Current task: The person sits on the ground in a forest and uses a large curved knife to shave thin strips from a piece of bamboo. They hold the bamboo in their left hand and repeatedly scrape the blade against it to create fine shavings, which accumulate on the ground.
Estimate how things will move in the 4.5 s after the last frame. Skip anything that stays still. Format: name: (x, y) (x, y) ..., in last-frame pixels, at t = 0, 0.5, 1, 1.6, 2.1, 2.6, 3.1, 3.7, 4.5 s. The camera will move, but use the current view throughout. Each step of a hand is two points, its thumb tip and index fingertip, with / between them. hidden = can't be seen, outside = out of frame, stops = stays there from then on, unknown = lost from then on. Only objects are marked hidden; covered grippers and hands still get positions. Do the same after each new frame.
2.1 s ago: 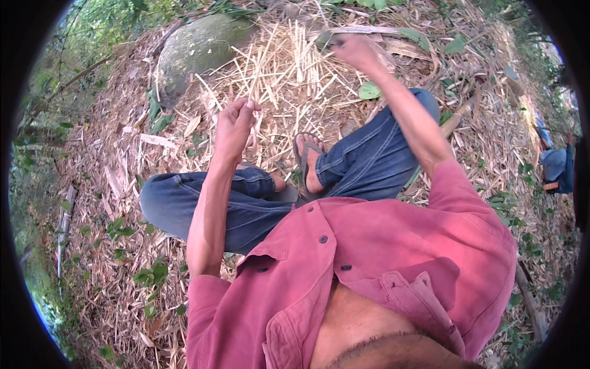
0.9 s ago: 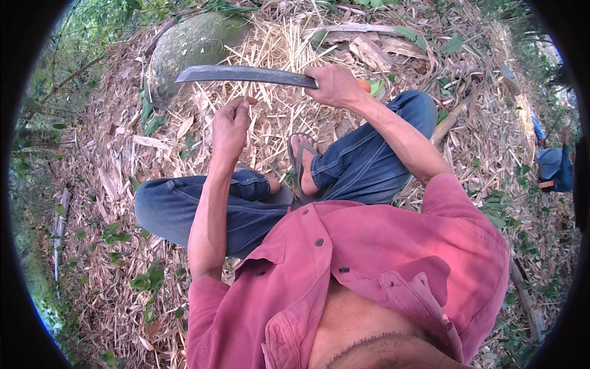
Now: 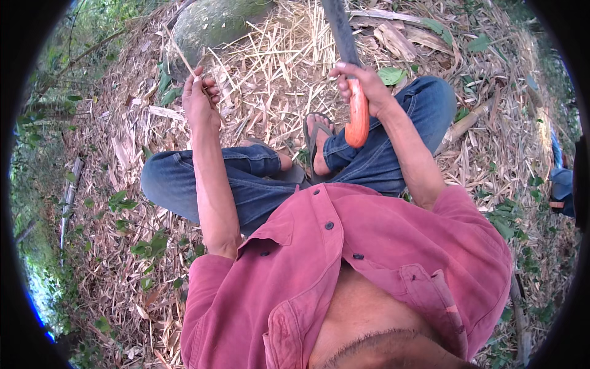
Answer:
curved machete with orange handle: (347, 51) (324, 101) (342, 101) (332, 97) (325, 95) (479, 141) (449, 173) (433, 174) (423, 159)
thin bamboo stick: (188, 65) (210, 52) (216, 43) (235, 67) (237, 74) (329, 41) (372, 99) (401, 152) (394, 156)
left hand: (197, 79)/(201, 69) (216, 71)/(224, 64) (220, 68)/(229, 63) (255, 82)/(256, 76) (269, 85)/(271, 84) (307, 62)/(312, 60) (365, 99)/(366, 95) (384, 139)/(387, 142) (383, 148)/(381, 153)
right hand: (339, 65)/(332, 76) (323, 122)/(317, 131) (335, 139)/(324, 142) (327, 140)/(319, 145) (325, 140)/(313, 141) (471, 148)/(444, 135) (442, 182)/(434, 184) (424, 193)/(422, 192) (418, 186)/(418, 189)

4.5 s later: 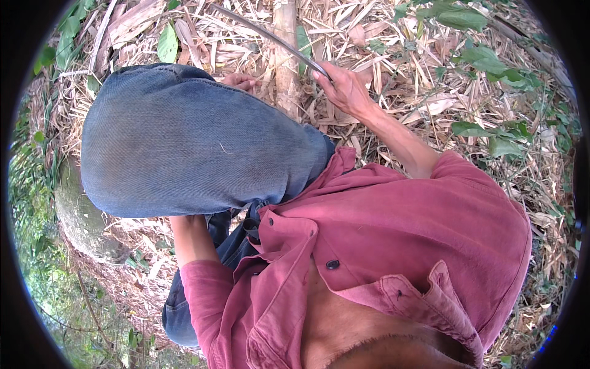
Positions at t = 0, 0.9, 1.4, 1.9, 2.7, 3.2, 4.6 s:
curved machete with orange handle: (288, 48) (285, 54) (287, 53) (273, 37) (193, 9) (200, 26) (200, 16)
thin bamboo stick: (269, 72) hidden hidden (118, 131) (119, 126) hidden hidden
left hand: (253, 82)/(259, 85) (250, 83)/(254, 86) (173, 81)/(181, 70) (140, 135)/(140, 132) (134, 131)/(131, 132) (126, 180)/(118, 184) (90, 166)/(88, 154)
right hand: (317, 75)/(322, 74) (315, 76)/(320, 76) (300, 72)/(308, 79) (291, 61)/(292, 65) (238, 94)/(216, 67) (241, 101)/(212, 76) (233, 86)/(211, 63)

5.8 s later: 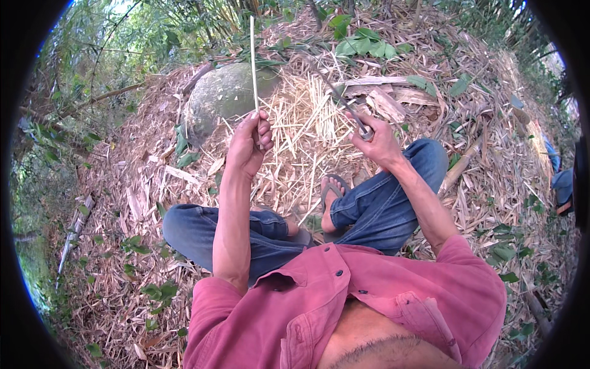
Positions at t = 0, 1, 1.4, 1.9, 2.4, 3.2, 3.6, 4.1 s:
curved machete with orange handle: (343, 101) (296, 107) (304, 92) (297, 98) (296, 101) (304, 83) (282, 163) (283, 146)
thin bamboo stick: (254, 74) (283, 78) (289, 80) (279, 96) (277, 110) (259, 150) (275, 134) (268, 132)
left hand: (257, 113)/(265, 115) (277, 119)/(284, 126) (276, 127)/(286, 137) (271, 146)/(280, 156) (269, 162)/(277, 172) (262, 196)/(272, 195) (276, 176)/(280, 186) (275, 183)/(283, 174)
right hand: (355, 133)/(352, 116) (332, 116)/(338, 104) (340, 106)/(346, 99) (334, 108)/(339, 100) (331, 108)/(337, 100) (348, 105)/(352, 100) (319, 164)/(321, 152) (321, 142)/(324, 130)

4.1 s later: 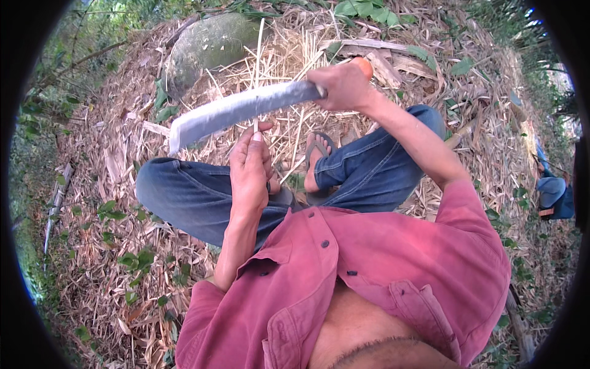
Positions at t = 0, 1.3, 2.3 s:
curved machete with orange handle: (272, 97) (314, 32) (400, 5)
thin bamboo stick: (257, 78) (266, 77) (367, 76)
left hand: (261, 135)/(270, 127) (258, 145)/(258, 134) (329, 95)/(337, 100)
right hand: (315, 95)/(319, 83) (297, 61)/(297, 59) (396, 55)/(405, 64)

